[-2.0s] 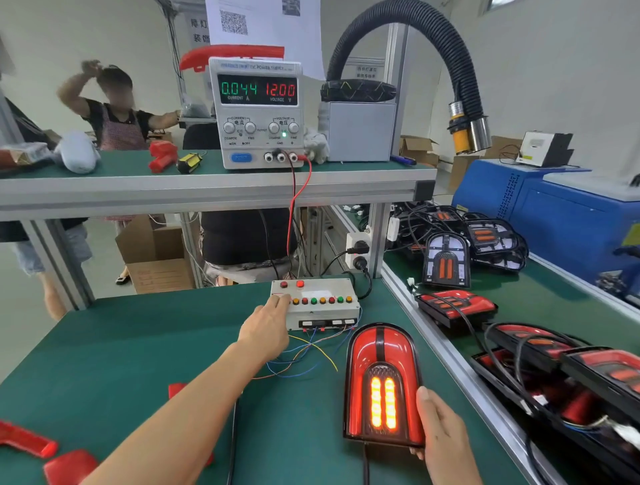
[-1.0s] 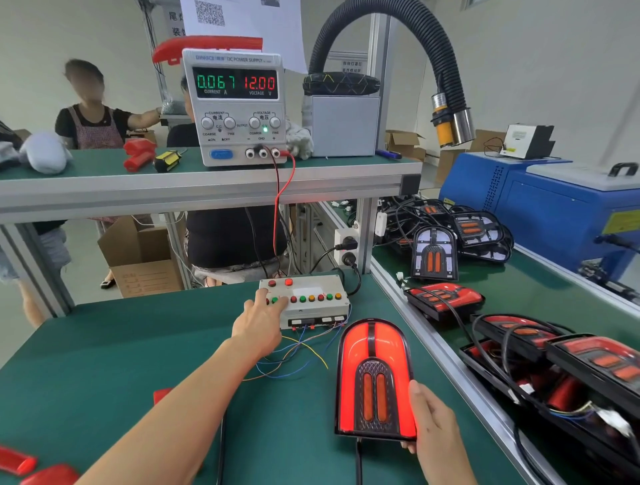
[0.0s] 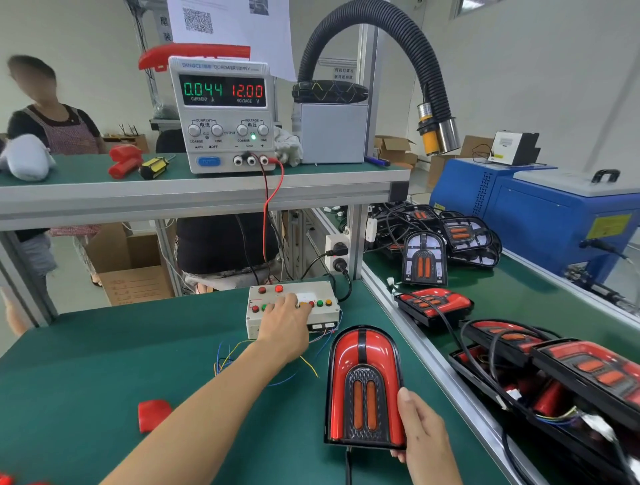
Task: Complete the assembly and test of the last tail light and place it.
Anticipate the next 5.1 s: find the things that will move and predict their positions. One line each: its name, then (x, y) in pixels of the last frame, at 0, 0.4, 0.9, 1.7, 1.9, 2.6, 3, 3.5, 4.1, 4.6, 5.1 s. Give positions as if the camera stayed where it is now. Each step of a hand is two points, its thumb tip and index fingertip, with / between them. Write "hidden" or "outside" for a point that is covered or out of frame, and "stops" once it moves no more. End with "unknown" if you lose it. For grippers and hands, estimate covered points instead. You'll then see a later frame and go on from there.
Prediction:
colored test wires with white connector: (232, 360) (232, 360) (232, 360) (232, 360) (232, 360) (247, 369) (258, 359) (248, 362) (254, 372) stops
left hand: (300, 324)/(304, 304) (304, 327)/(318, 297) (306, 327)/(317, 297) (203, 346)/(204, 356) (188, 371)/(174, 394) (253, 371)/(233, 381) (272, 362)/(254, 380) (262, 369)/(261, 389) (267, 381)/(263, 394) (267, 386)/(262, 402) (260, 388)/(262, 404)
right hand: (399, 392)/(377, 402) (401, 392)/(381, 403) (401, 394)/(377, 404) (392, 394)/(375, 409) (393, 393)/(376, 402) (382, 424)/(387, 411) (246, 395)/(254, 413) (244, 381)/(247, 417) (254, 390)/(248, 428) (256, 400)/(247, 435) (249, 406)/(239, 437)

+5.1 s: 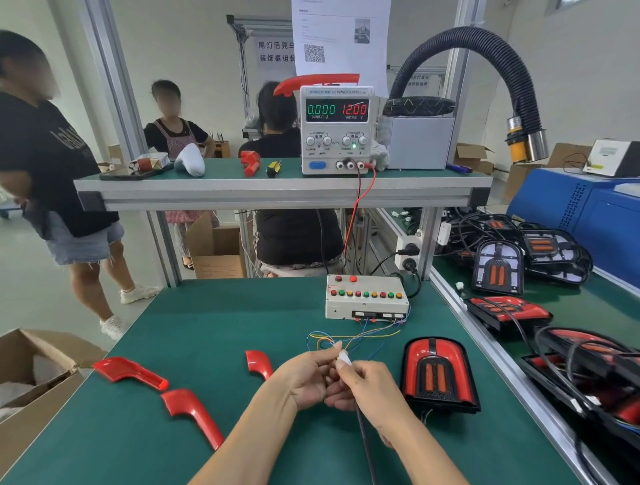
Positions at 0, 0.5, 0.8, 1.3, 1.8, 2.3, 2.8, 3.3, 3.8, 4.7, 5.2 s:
red tail light with black cable: (440, 375) (440, 375) (440, 375) (440, 375) (437, 373) (438, 385) (409, 453) (575, 437) outside outside outside
left hand: (346, 349)/(347, 362) (346, 353)/(356, 360) (342, 346)/(348, 361) (348, 384)/(339, 396) (335, 388)/(333, 379) (326, 338)/(323, 333) (409, 379)/(409, 386) (461, 266)/(472, 284) outside outside outside
right hand: (338, 360)/(329, 382) (342, 352)/(337, 387) (335, 353)/(333, 382) (342, 373)/(350, 396) (464, 375)/(490, 391) (459, 394)/(451, 379) (435, 446)/(405, 393) outside outside outside outside

